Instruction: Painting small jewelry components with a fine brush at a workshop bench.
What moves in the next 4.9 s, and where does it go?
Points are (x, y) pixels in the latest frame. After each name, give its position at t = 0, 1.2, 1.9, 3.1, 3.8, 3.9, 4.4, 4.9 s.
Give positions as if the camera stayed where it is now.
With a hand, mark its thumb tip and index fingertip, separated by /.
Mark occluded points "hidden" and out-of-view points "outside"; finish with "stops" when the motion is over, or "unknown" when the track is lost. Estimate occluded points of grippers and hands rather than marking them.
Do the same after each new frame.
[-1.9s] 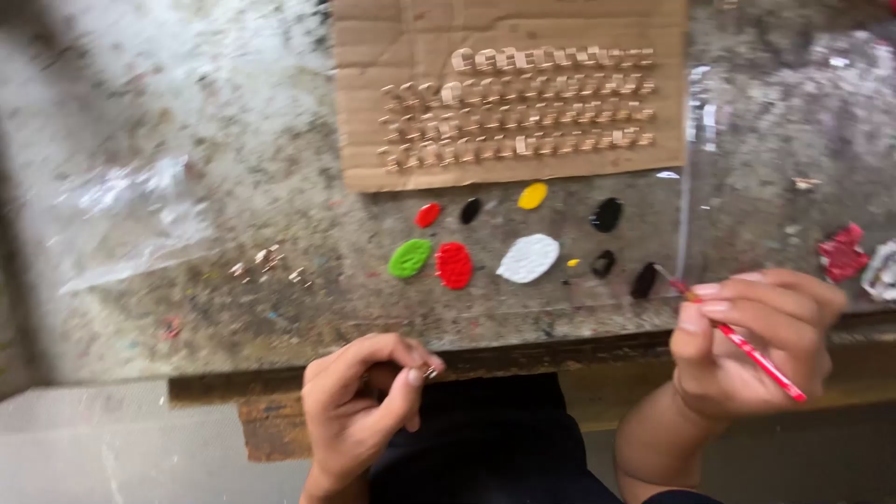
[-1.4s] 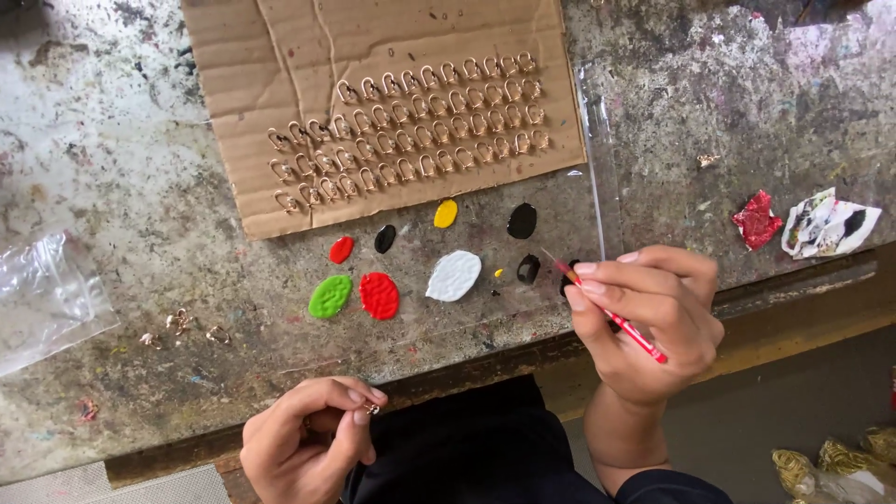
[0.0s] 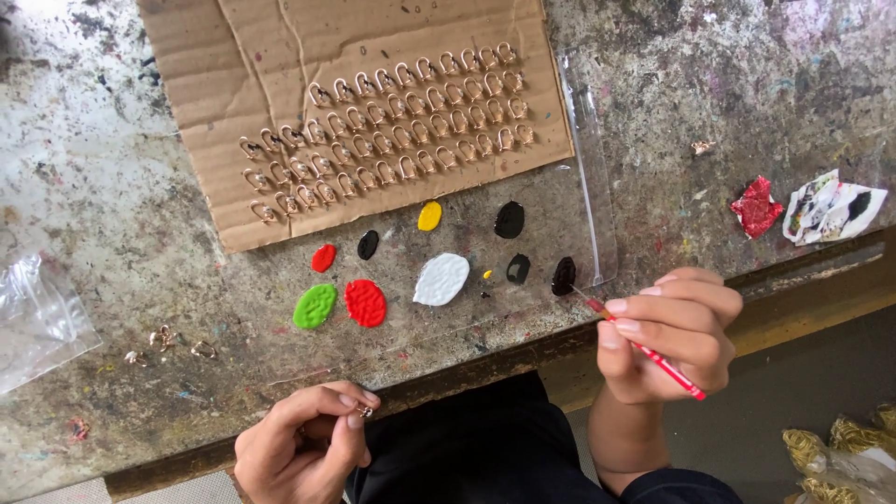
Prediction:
red fine paintbrush: (641, 346) (432, 437) (426, 440) (425, 442) (429, 441) stops
left hand: (355, 406)/(349, 409) (335, 412)/(336, 411) stops
right hand: (612, 327)/(630, 331) (378, 423)/(390, 424) (373, 427)/(385, 425) (374, 434)/(386, 427) (377, 430)/(392, 425) stops

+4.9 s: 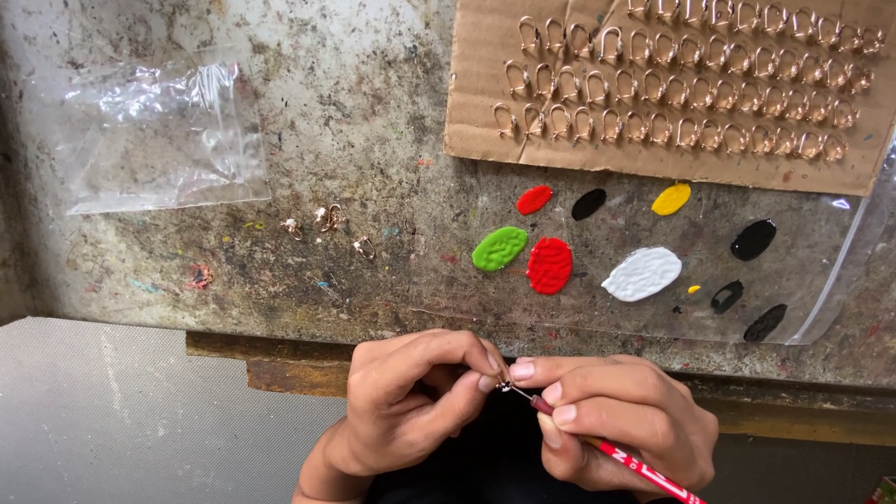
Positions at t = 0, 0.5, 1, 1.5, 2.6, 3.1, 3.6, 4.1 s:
red fine paintbrush: (613, 451) (643, 464) (878, 436) (868, 429) (619, 448) (610, 449) stops
right hand: (541, 411)/(564, 415) (597, 442)/(623, 431) (825, 374)/(826, 387) (824, 367)/(817, 378) (535, 400)/(555, 408) (530, 402)/(551, 407) stops

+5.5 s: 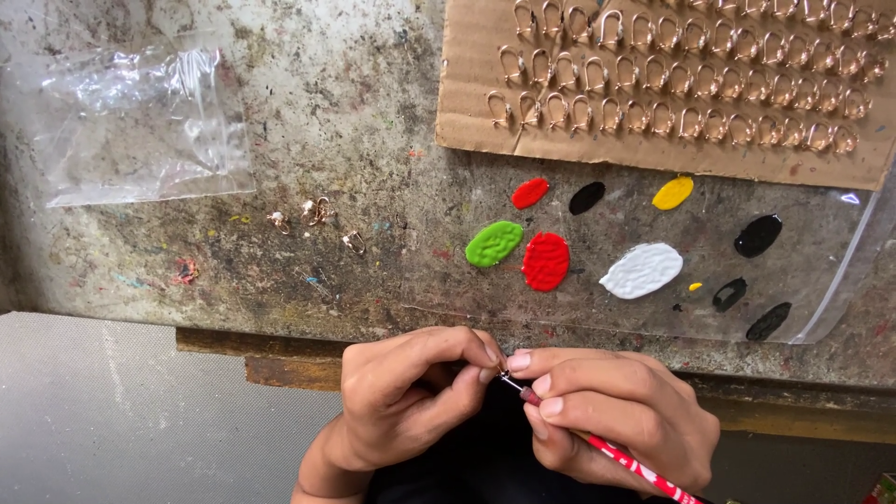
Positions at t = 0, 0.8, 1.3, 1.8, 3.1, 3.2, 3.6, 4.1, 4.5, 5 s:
red fine paintbrush: (605, 447) (641, 450) (635, 463) stops
small gold jewelry clip: (504, 372) (498, 389) (502, 400) stops
left hand: (485, 365)/(485, 363) (491, 379)/(479, 381) (496, 410)/(485, 399) (500, 387)/(489, 389) (487, 379)/(492, 387) stops
right hand: (524, 401)/(550, 406) (571, 400)/(594, 411) (562, 420)/(592, 424) (571, 441)/(575, 445) (554, 421)/(564, 430) (553, 427)/(563, 434) stops

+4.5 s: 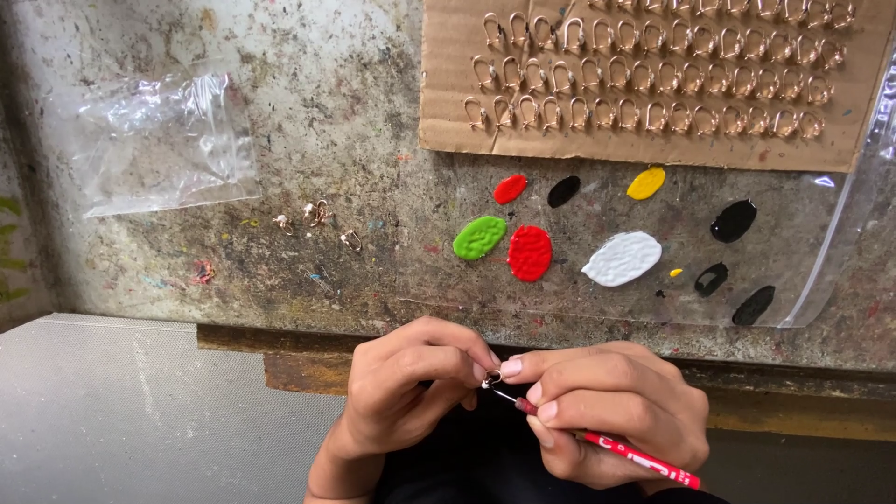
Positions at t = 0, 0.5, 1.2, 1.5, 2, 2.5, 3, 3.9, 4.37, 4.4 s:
red fine paintbrush: (599, 440) (600, 437) (614, 435) (609, 432) (619, 452) (593, 433) (584, 430) stops
left hand: (474, 365)/(476, 375) (474, 366)/(475, 376) (481, 384)/(467, 384) (492, 385)/(472, 378) (480, 372)/(474, 369) (483, 353)/(477, 355) stops
right hand: (534, 409)/(544, 413) (536, 407)/(543, 407) (553, 400)/(568, 400) (550, 409)/(558, 409) (551, 415)/(560, 416) (526, 396)/(540, 400) stops

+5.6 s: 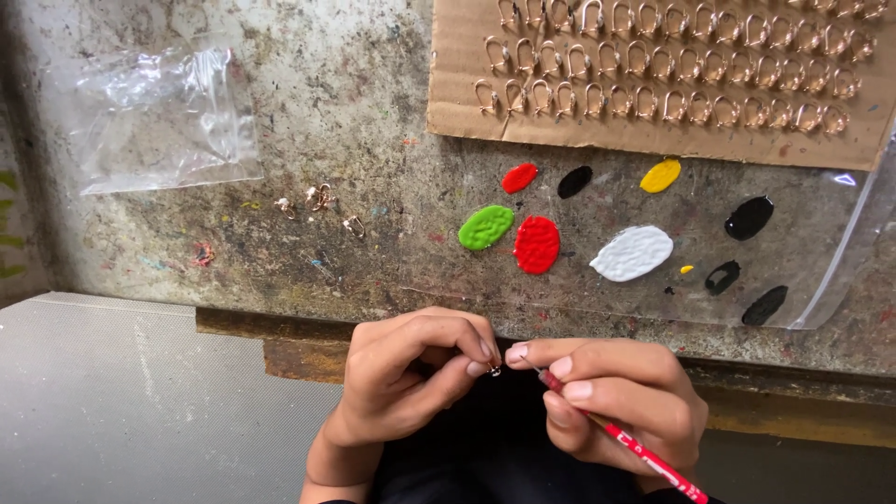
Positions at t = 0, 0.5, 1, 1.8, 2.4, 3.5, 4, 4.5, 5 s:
red fine paintbrush: (616, 433) (616, 433) (616, 453) (612, 446) (613, 443) (619, 449) (722, 459) (706, 456) (706, 456)
small gold jewelry clip: (494, 368) (488, 380) (493, 380) (492, 371) (491, 382) (495, 384) (490, 386) (516, 434) outside
left hand: (485, 355)/(481, 357) (475, 368)/(476, 369) (477, 371)/(471, 373) (477, 363)/(469, 369) (478, 365)/(473, 370) (486, 368)/(483, 376) (484, 371)/(481, 381) (489, 412)/(494, 421) outside
right hand: (558, 393)/(577, 392) (564, 394)/(596, 401) (566, 405)/(588, 408) (561, 407)/(583, 404) (561, 399)/(582, 402) (565, 408)/(589, 410) (680, 431)/(696, 417) (661, 424)/(678, 420) (657, 423)/(682, 423)

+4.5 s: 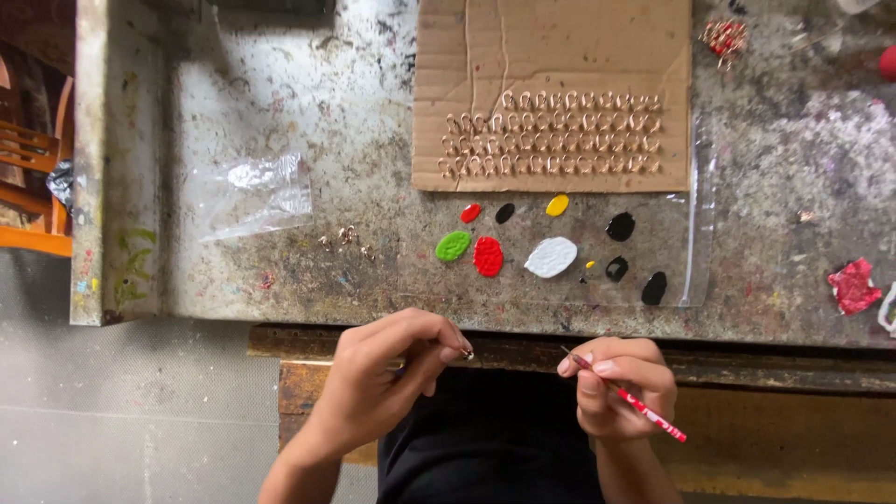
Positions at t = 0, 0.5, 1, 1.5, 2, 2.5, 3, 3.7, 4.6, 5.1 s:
red fine paintbrush: (624, 395) (625, 395) (629, 393) (625, 394) (621, 392) (625, 393) (619, 391) (620, 393) (684, 397) outside
small gold jewelry clip: (468, 354) (468, 111) (491, 97) stops
small gold jewelry clip: (325, 241) (325, 241) (325, 241) (325, 241) (325, 241) hidden hidden hidden (413, 375) hidden
left hand: (450, 344)/(455, 351) (462, 107)/(466, 106) (482, 86)/(487, 88) (488, 98)/(490, 93) (485, 97)/(490, 93) (348, 243)/(344, 204) (340, 242)/(345, 237) (346, 242)/(343, 237) (416, 376)/(416, 363) unknown
right hand: (589, 374)/(603, 373) (587, 375)/(604, 372) (594, 371)/(603, 370) (588, 372)/(600, 370) (585, 371)/(597, 371) (589, 369)/(606, 369) (585, 368)/(600, 368) (586, 370)/(600, 368) (712, 438)/(689, 355) outside

